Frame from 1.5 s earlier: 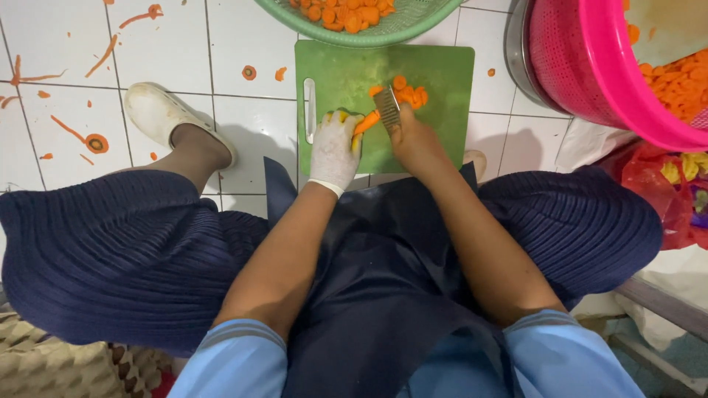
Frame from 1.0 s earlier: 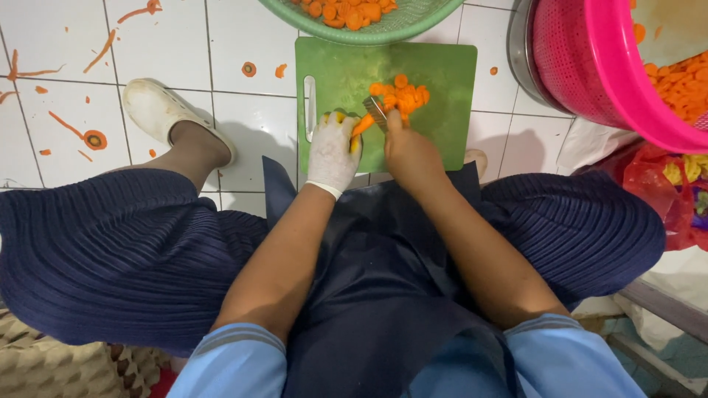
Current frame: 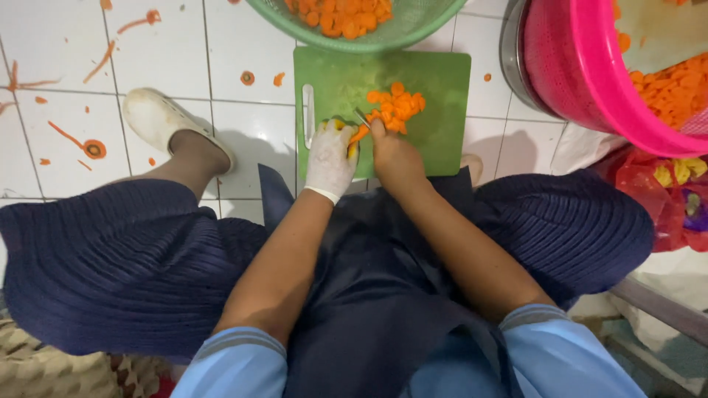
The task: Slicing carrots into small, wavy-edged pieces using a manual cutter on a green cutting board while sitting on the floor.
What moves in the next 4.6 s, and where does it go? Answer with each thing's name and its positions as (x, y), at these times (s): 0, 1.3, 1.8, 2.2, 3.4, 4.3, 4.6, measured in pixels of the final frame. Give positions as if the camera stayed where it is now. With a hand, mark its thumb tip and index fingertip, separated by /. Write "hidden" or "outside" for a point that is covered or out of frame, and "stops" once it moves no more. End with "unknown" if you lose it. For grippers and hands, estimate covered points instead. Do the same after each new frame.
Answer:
left hand: (357, 142)/(358, 132) (357, 142)/(356, 134) (356, 145)/(353, 136) (356, 145)/(351, 140) stops

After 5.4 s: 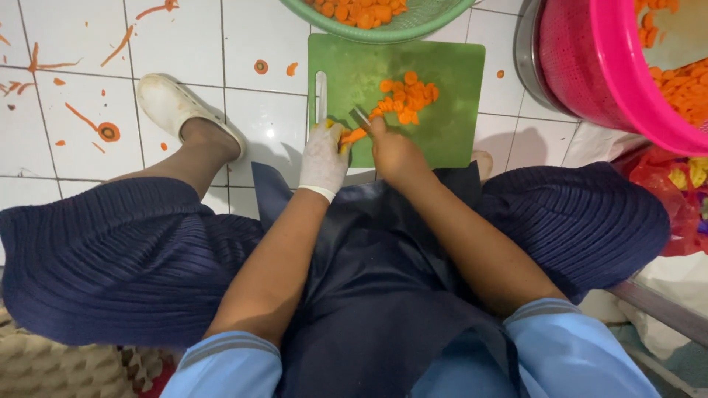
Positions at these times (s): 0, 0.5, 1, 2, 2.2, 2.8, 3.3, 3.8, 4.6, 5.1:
metal crinkle cutter: (362, 119) (357, 120) (355, 117) (357, 116) (356, 118) (351, 118) (349, 118) (347, 117) (356, 121) (360, 118)

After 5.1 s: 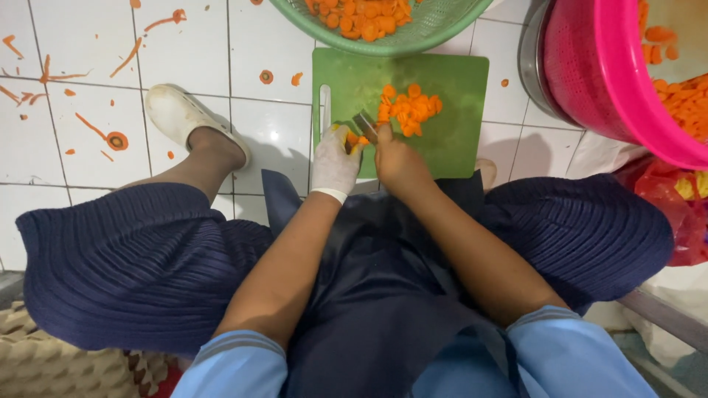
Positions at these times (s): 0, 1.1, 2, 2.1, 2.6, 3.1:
metal crinkle cutter: (366, 126) (358, 128) (357, 130) (356, 129) (368, 117) (435, 94)
peeled carrot: (353, 138) (351, 140) (350, 139) (350, 138) (354, 137) (358, 119)
left hand: (366, 146)/(353, 147) (363, 145)/(353, 144) (362, 146)/(353, 144) (363, 146)/(354, 143) (359, 145)/(358, 141) (363, 127)/(357, 125)
right hand: (381, 150)/(383, 135) (378, 155)/(380, 141) (378, 154)/(375, 141) (377, 155)/(374, 140) (381, 140)/(384, 126) (441, 117)/(445, 109)

